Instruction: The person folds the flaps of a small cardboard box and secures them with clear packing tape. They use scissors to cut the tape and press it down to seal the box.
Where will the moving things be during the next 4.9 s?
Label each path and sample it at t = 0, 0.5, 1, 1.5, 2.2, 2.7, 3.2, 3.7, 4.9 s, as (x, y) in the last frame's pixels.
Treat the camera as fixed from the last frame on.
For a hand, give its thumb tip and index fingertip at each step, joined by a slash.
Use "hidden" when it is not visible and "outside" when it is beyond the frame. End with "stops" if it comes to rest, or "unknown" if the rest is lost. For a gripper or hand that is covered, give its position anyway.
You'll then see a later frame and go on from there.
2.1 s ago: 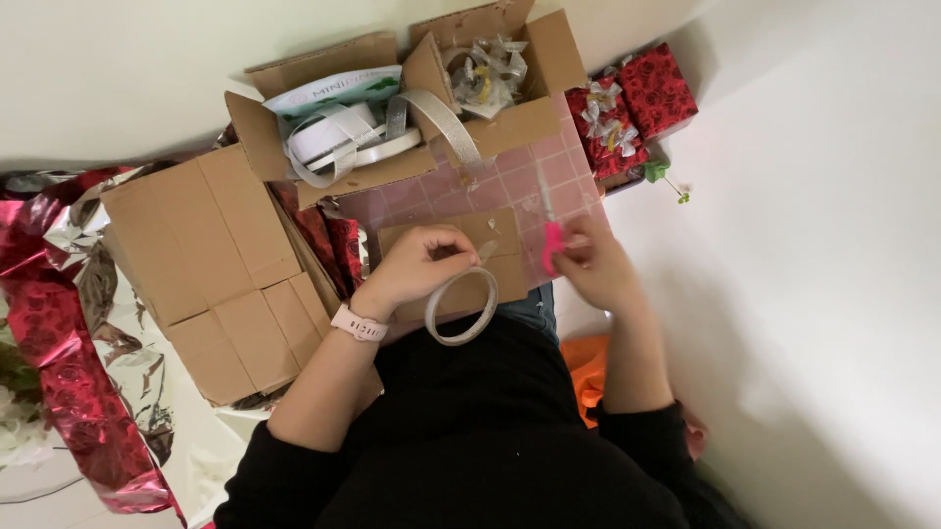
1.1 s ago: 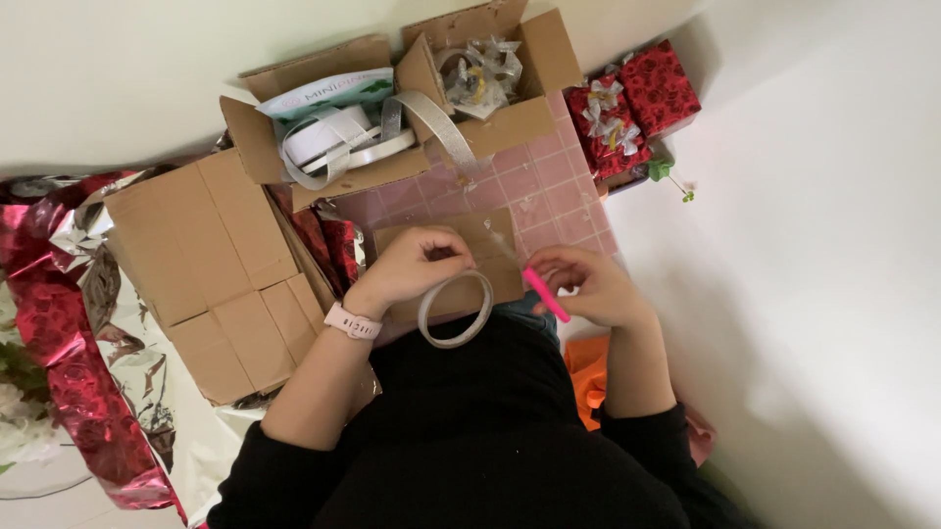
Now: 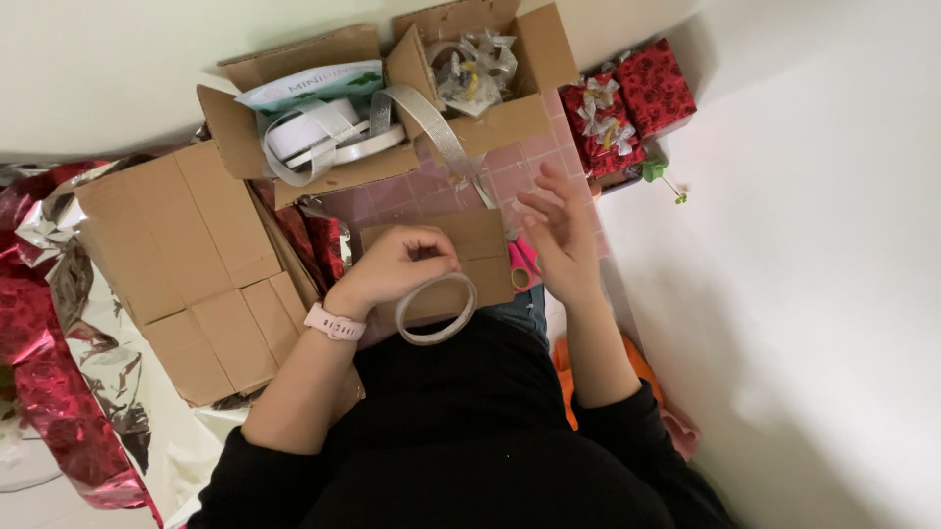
roll of clear tape: (435, 307) (437, 309) (433, 276) (445, 313) (436, 299) (438, 285) (449, 282) stops
left hand: (456, 267)/(460, 271) (456, 267)/(461, 270) (418, 306)/(471, 231) (469, 371)/(480, 267) (464, 332)/(441, 271) (479, 294)/(450, 262) (506, 277)/(474, 259) (522, 280)/(468, 269) (520, 282)/(467, 270)
right hand: (532, 216)/(543, 179) (464, 262)/(462, 253) (482, 246)/(476, 245) (499, 268)/(492, 265) (466, 258)/(461, 259) (518, 241)/(512, 243) (529, 243)/(525, 243) (509, 243)/(509, 239) (504, 246)/(515, 231)

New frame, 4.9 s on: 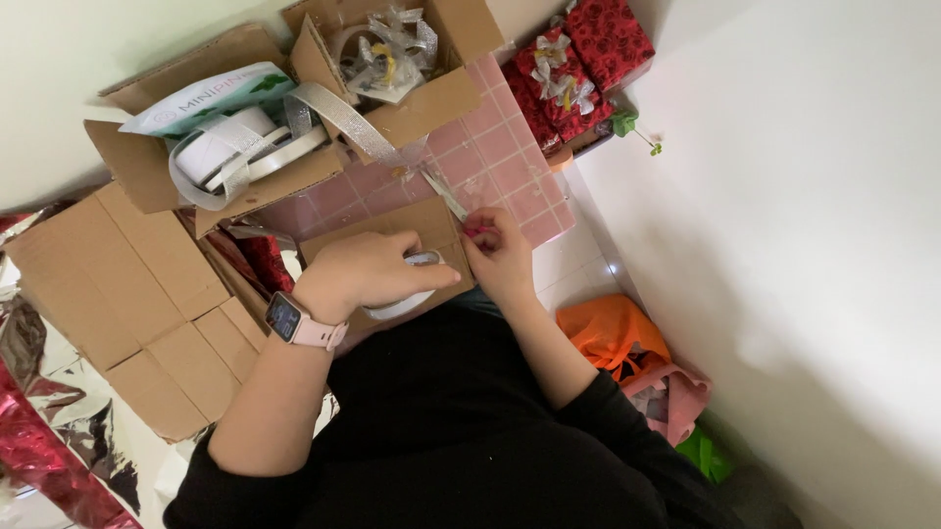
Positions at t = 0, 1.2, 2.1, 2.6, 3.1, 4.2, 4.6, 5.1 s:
roll of clear tape: (403, 285) (402, 288) (389, 284) (390, 289) (371, 290) (365, 286) (357, 274) (347, 290)
left hand: (465, 279)/(418, 271) (475, 273)/(418, 246) (435, 280)/(386, 264) (422, 299)/(416, 255) (405, 315)/(380, 258) (386, 287)/(366, 262) (383, 281)/(358, 272) (378, 314)/(360, 272)
right hand: (464, 235)/(473, 218) (447, 318)/(412, 213) (433, 323)/(406, 238) (432, 321)/(406, 238) (431, 323)/(407, 242) (436, 319)/(421, 240) (422, 340)/(405, 219) (405, 336)/(389, 218)

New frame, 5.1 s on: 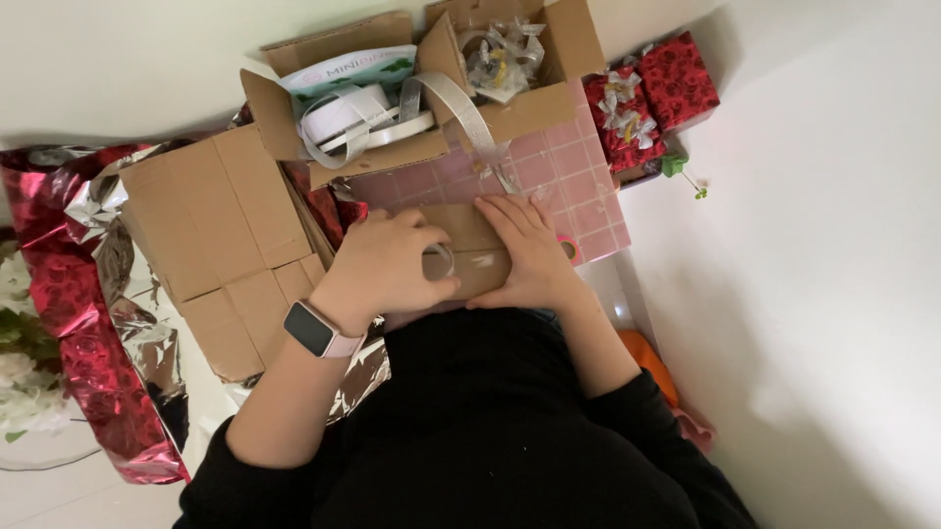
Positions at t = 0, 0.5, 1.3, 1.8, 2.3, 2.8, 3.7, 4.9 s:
roll of clear tape: (431, 260) (398, 259) (377, 261) (371, 251) (365, 245) (369, 241) hidden hidden
left hand: (460, 286)/(442, 247) (432, 274)/(378, 265) (394, 268)/(391, 259) (383, 256)/(368, 260) (378, 247)/(368, 250) (383, 242)/(369, 248) (383, 245)/(370, 249) (391, 246)/(384, 244)
right hand: (468, 315)/(475, 203) (467, 315)/(474, 203) (469, 311)/(477, 200) (471, 309)/(480, 201) (468, 308)/(479, 201) (469, 306)/(480, 202) (468, 306)/(479, 203) (502, 301)/(528, 244)

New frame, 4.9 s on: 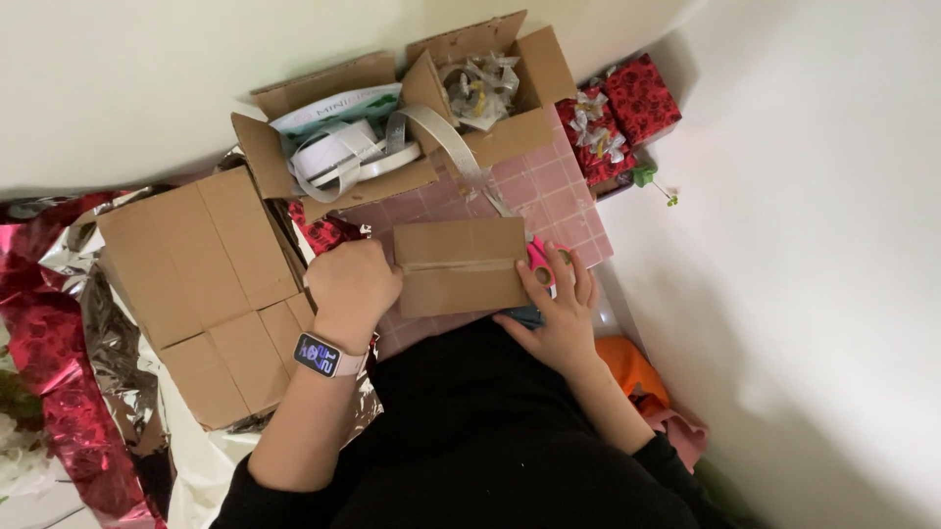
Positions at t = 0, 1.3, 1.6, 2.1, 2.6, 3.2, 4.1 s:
right hand: (496, 319)/(517, 263) (457, 343)/(423, 271) (439, 343)/(407, 265) (434, 333)/(425, 224) (427, 338)/(421, 223) (423, 331)/(418, 222) (423, 330)/(420, 222)

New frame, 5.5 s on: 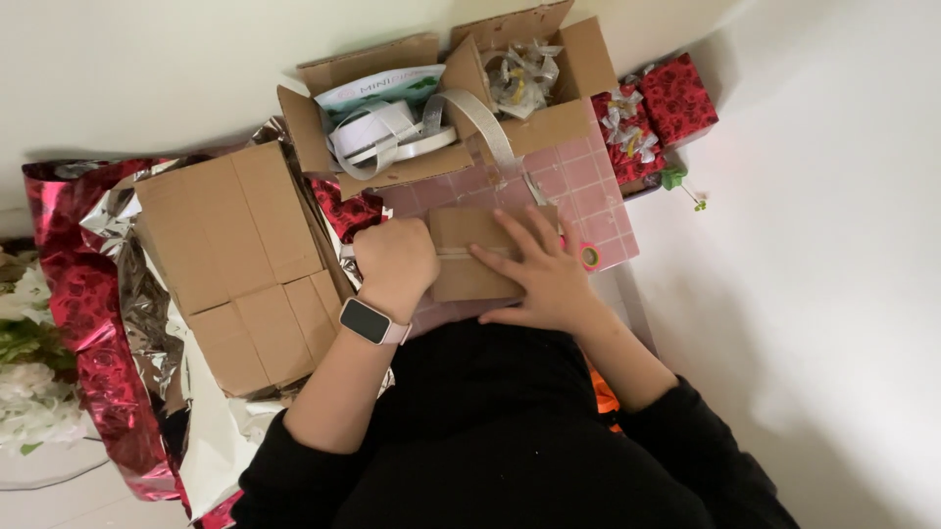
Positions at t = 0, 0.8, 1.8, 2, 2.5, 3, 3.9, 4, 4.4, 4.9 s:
roll of clear tape: hidden hidden (416, 262) (433, 259) (435, 263) (400, 259) (394, 244) (390, 243) (407, 237) (420, 261)
small cardboard box: (491, 254) (496, 253) (475, 249) (491, 257) (510, 270) (543, 270) (525, 238) (521, 242) (514, 255) (511, 254)
left hand: (409, 243)/(414, 256) (409, 247)/(412, 262) (431, 250)/(417, 259) (457, 255)/(436, 231) (455, 286)/(402, 272) (435, 247)/(382, 273) (434, 228)/(392, 255) (432, 228)/(389, 257) (441, 224)/(398, 245) (456, 270)/(452, 265)
right hand: (479, 323)/(471, 251) (563, 277)/(576, 252) (473, 312)/(501, 236) (491, 326)/(527, 247) (512, 348)/(558, 259) (537, 361)/(596, 259) (511, 313)/(554, 233) (504, 315)/(551, 238) (490, 331)/(551, 231) (564, 263)/(578, 238)

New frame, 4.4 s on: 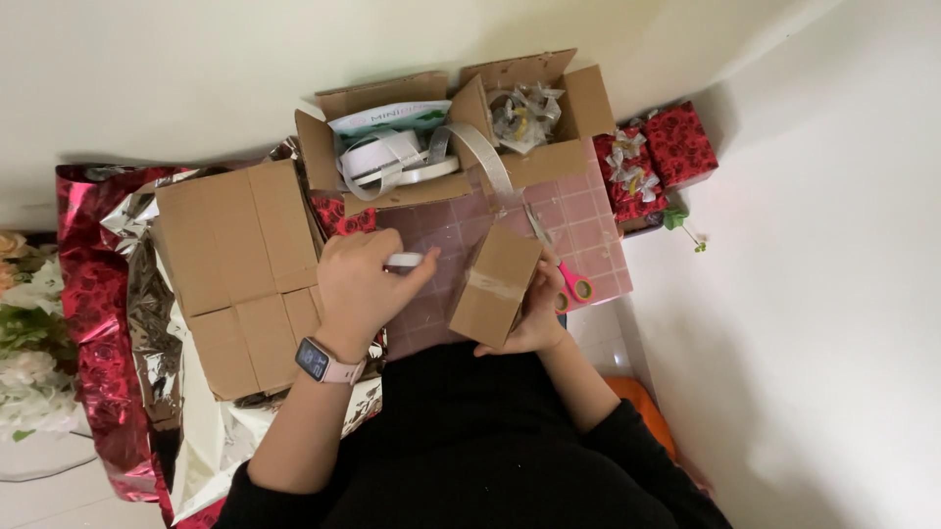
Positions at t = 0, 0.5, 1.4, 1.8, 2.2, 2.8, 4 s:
pink-handled scissors: (556, 260) (553, 262) (569, 327) (499, 322) (467, 312) (514, 317) (571, 258)
roll of clear tape: (404, 260) (414, 284) (392, 216) (385, 223) (380, 233) (395, 250) (566, 241)
left hand: (434, 251)/(391, 268) (442, 296)/(439, 291) (436, 250)/(427, 256) (435, 260)/(422, 264) (429, 261)/(419, 267) (424, 254)/(419, 261) (612, 313)/(640, 302)
right hand: (476, 358)/(540, 265) (557, 297)/(572, 273) (628, 387)/(553, 322) (557, 340)/(479, 338) (494, 335)/(448, 322) (560, 376)/(494, 327) (563, 292)/(574, 251)

